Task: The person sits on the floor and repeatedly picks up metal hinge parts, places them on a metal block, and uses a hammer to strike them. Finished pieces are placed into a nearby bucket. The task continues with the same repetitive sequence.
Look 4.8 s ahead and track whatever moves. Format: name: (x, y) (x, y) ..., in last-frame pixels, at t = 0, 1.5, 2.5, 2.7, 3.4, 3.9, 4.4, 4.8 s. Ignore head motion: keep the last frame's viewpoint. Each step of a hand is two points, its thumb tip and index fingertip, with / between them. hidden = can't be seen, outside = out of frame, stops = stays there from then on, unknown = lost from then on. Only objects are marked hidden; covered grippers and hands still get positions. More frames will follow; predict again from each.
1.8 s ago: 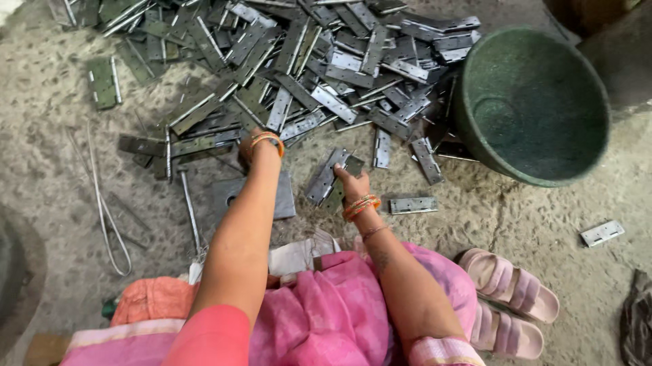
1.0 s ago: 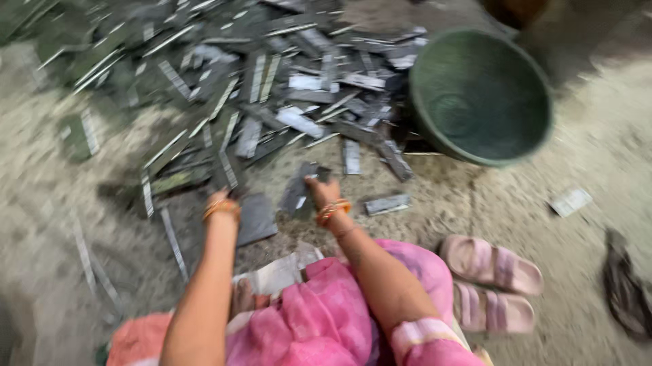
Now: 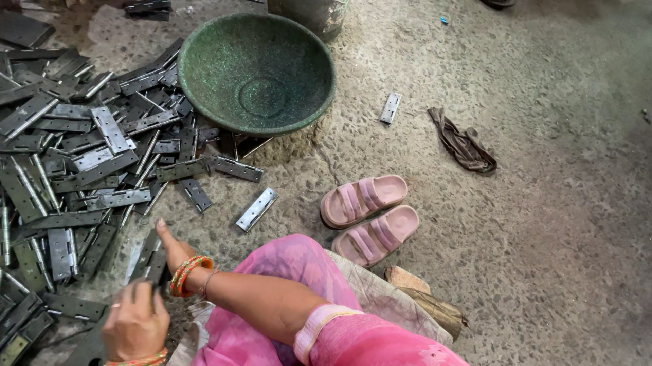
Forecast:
stack of steel hinges: (149, 259) (157, 248) (157, 294) (153, 297) (139, 290) (144, 281) stops
metal-handled hammer: outside outside outside outside outside (120, 310) outside outside
left hand: (152, 293)/(144, 284) outside outside outside outside (134, 321)/(128, 321) (26, 340)/outside (2, 339)/outside
right hand: (159, 222)/(159, 246) (144, 243)/(141, 238) (161, 305)/(144, 287) (157, 308)/(141, 292) (137, 300)/(123, 277) (135, 287)/(128, 273) (141, 287)/(131, 274) (140, 291)/(125, 273)

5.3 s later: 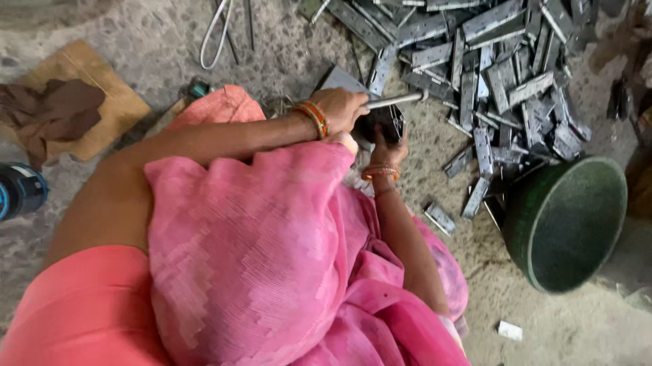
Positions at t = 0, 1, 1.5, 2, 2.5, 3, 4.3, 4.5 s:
stack of steel hinges: (385, 123) (395, 138) (395, 140) (394, 142) (388, 133) (382, 119) (383, 121) (390, 133)
metal-handled hammer: (392, 101) (468, 112) (536, 66) (526, 54) (437, 100) (381, 77) (448, 36) (449, 109)
left hand: (370, 108)/(363, 102) (396, 123)/(406, 105) (436, 105)/(445, 68) (433, 96)/(441, 77) (399, 119)/(398, 107) (363, 91)/(357, 84) (391, 80)/(388, 64) (385, 121)/(389, 102)

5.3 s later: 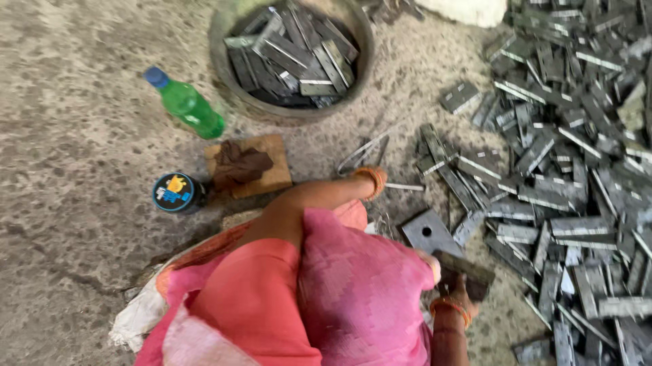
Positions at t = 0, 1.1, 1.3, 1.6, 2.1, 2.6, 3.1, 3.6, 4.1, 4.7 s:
stack of steel hinges: (464, 274) (454, 243) (450, 233) (443, 189) (298, 74) hidden hidden hidden hidden hidden
metal-handled hammer: (400, 187) (389, 193) stops
steel butt hinge: hidden hidden hidden hidden (430, 157) (430, 157) (430, 157) (431, 163) (426, 182) (447, 232)
left hand: (376, 189)/(376, 186) (435, 244)/(431, 226) (430, 234)/(425, 216) (434, 197)/(426, 186) (331, 84)/(325, 88) (373, 147)/(374, 151) (406, 191)/(399, 183) (421, 173)/(411, 155) (410, 190)/(404, 192) (422, 225)/(426, 213)
right hand: (466, 275)/(471, 277) (451, 245)/(453, 254) (443, 231)/(450, 239) (455, 194)/(459, 192) (445, 203)/(449, 189) (415, 296)/(418, 279) (388, 309)/(389, 296) (426, 298)/(423, 290) (425, 292)/(422, 284) (418, 286)/(416, 280)

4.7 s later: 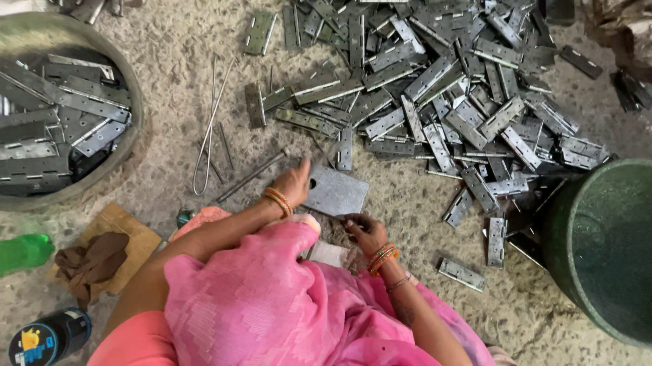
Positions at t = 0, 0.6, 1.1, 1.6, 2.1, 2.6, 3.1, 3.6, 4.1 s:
steel butt hinge: (316, 172) (367, 209) (353, 209) (360, 213) (345, 199) stops
steel butt hinge: (255, 105) (255, 105) (255, 105) (255, 105) (252, 108) (284, 105) (306, 168) (362, 207) (357, 209)
left hand: (308, 175)/(304, 162) (344, 222)/(344, 206) (344, 221)/(336, 216) (257, 112)/(238, 107) (268, 127)/(244, 121) (287, 131)/(286, 127) (294, 187)/(292, 175) (341, 224)/(337, 211) (344, 211)/(335, 209)
right hand: (350, 223)/(347, 218) (365, 203)/(358, 206) (366, 209)/(366, 207) (371, 214)/(375, 213) (359, 221)/(363, 204) (356, 217)/(359, 204) (358, 216)/(360, 204) (362, 204)/(358, 204) (360, 209)/(361, 202)

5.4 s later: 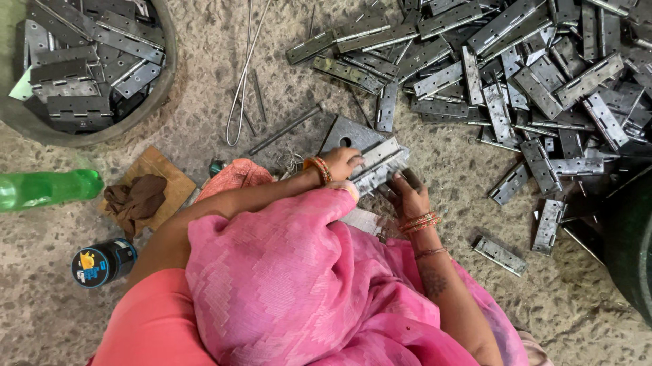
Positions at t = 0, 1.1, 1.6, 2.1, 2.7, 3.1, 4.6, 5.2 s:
olive-tinted steel butt hinge: (347, 74) (347, 74) (347, 74) (354, 79) (321, 83) (316, 66) (405, 170) (395, 169)
left hand: (367, 157)/(364, 157) (313, 90)/(328, 56) (316, 77)/(334, 56) (311, 88)/(328, 57) (305, 104)/(298, 93) (323, 86)/(322, 87) (383, 180)/(378, 168) (375, 166)/(369, 165)
right hand: (398, 178)/(398, 169) (400, 187)/(402, 175) (399, 189)/(400, 177) (401, 190)/(400, 178) (402, 183)/(402, 170) (401, 182)/(399, 169) (398, 171)/(404, 155) (399, 176)/(401, 169)

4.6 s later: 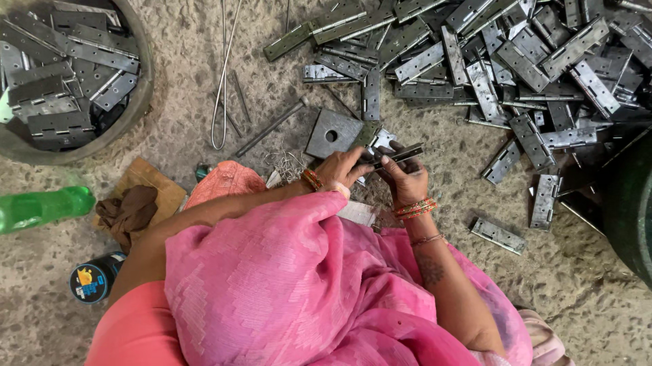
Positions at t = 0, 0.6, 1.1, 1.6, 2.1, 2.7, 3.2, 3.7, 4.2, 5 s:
steel butt hinge: hidden hidden hidden hidden hidden hidden hidden (392, 164) (383, 167) (375, 156)
steel butt hinge: (373, 139) (373, 139) (373, 139) (373, 139) (373, 139) (373, 139) (373, 139) (385, 158) (382, 162) (364, 159)
olive-tinted steel butt hinge: (392, 157) (383, 157) (377, 160) (372, 100) (343, 120) (337, 121) (366, 146) (386, 159) (381, 161) (374, 153)
left hand: (372, 170)/(368, 158) (365, 156)/(359, 156) (366, 161)/(364, 163) (351, 114)/(350, 108) (345, 122)/(340, 125) (331, 134)/(323, 137) (355, 172)/(360, 151) (372, 189)/(378, 181) (369, 178)/(364, 155) (357, 161)/(362, 137)
right hand: (386, 159)/(392, 142) (389, 164)/(390, 157) (385, 161)/(383, 160) (396, 160)/(393, 152) (391, 167)/(390, 159) (390, 167)/(391, 158) (390, 165)/(386, 160) (385, 165)/(398, 167) (375, 172)/(384, 167) (366, 168)/(383, 151)

